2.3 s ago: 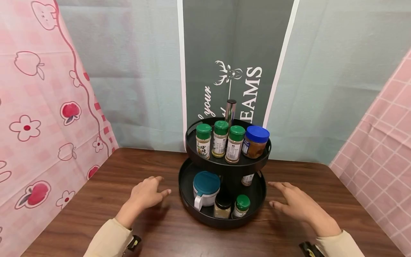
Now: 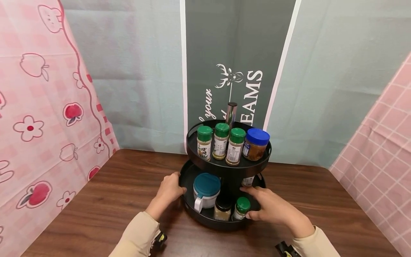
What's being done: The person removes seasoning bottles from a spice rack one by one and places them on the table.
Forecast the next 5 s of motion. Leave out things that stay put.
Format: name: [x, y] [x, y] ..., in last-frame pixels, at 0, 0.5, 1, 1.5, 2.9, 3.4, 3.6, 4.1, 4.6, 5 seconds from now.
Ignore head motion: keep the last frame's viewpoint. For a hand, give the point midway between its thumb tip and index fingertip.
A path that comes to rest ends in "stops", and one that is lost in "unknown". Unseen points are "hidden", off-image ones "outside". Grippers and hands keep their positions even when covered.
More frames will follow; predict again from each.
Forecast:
green-capped spice bottle: [241, 209] [241, 209] [240, 209] [240, 210] [246, 201] [253, 197] [256, 197] [267, 194] [277, 193] [285, 196]
right hand: [247, 204] [242, 205] [241, 209] [242, 209] [249, 195] [256, 191] [259, 190] [271, 185] [282, 186] [289, 191]

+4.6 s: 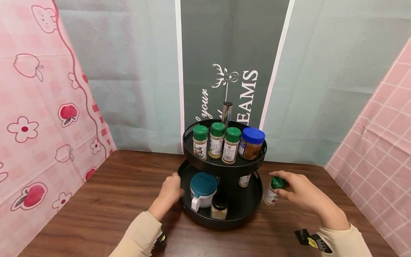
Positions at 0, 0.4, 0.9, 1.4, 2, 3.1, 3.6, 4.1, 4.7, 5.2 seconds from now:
green-capped spice bottle: [273, 191] [278, 194] [285, 198] [293, 199] [293, 201] [291, 200] stops
right hand: [277, 184] [285, 189] [291, 192] [299, 193] [301, 196] [301, 195] [295, 190] [287, 185] [275, 179] [269, 177]

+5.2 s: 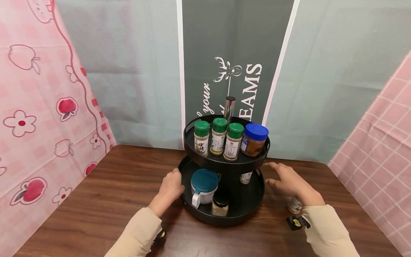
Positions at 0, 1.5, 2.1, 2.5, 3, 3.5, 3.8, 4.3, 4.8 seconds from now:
green-capped spice bottle: [246, 177] [247, 178] [247, 179] [249, 177] [250, 177] [257, 175] [261, 173] [266, 171] [275, 172]
right hand: [271, 174] [253, 171] [254, 172] [258, 173] [257, 173] [265, 168] [269, 164] [274, 163] [282, 165]

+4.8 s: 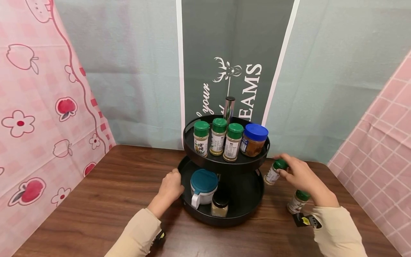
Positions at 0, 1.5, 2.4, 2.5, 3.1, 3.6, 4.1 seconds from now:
green-capped spice bottle: [275, 172] [288, 187] stops
right hand: [281, 165] [293, 181] [292, 179] [292, 179] [284, 176] [274, 176] [269, 181]

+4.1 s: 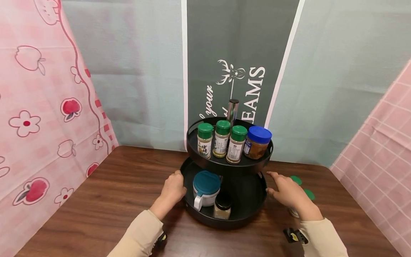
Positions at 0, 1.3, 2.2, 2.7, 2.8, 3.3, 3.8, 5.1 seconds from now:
left hand: [184, 185] [185, 185] [185, 181] [189, 191] [188, 191] [193, 190] [206, 192] [234, 209]
right hand: [272, 183] [269, 199] [269, 201] stops

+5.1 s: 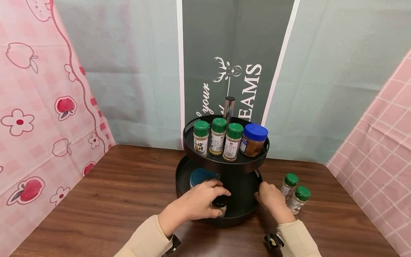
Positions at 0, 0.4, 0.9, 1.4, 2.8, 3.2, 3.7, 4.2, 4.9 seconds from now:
black-lidded glass spice jar: [220, 206] [220, 206] [220, 206] [219, 204] [217, 203] [204, 200] [190, 198] [179, 198] [168, 192]
left hand: [230, 206] [232, 208] [232, 208] [231, 205] [229, 201] [215, 197] [200, 194] [186, 195] [174, 189]

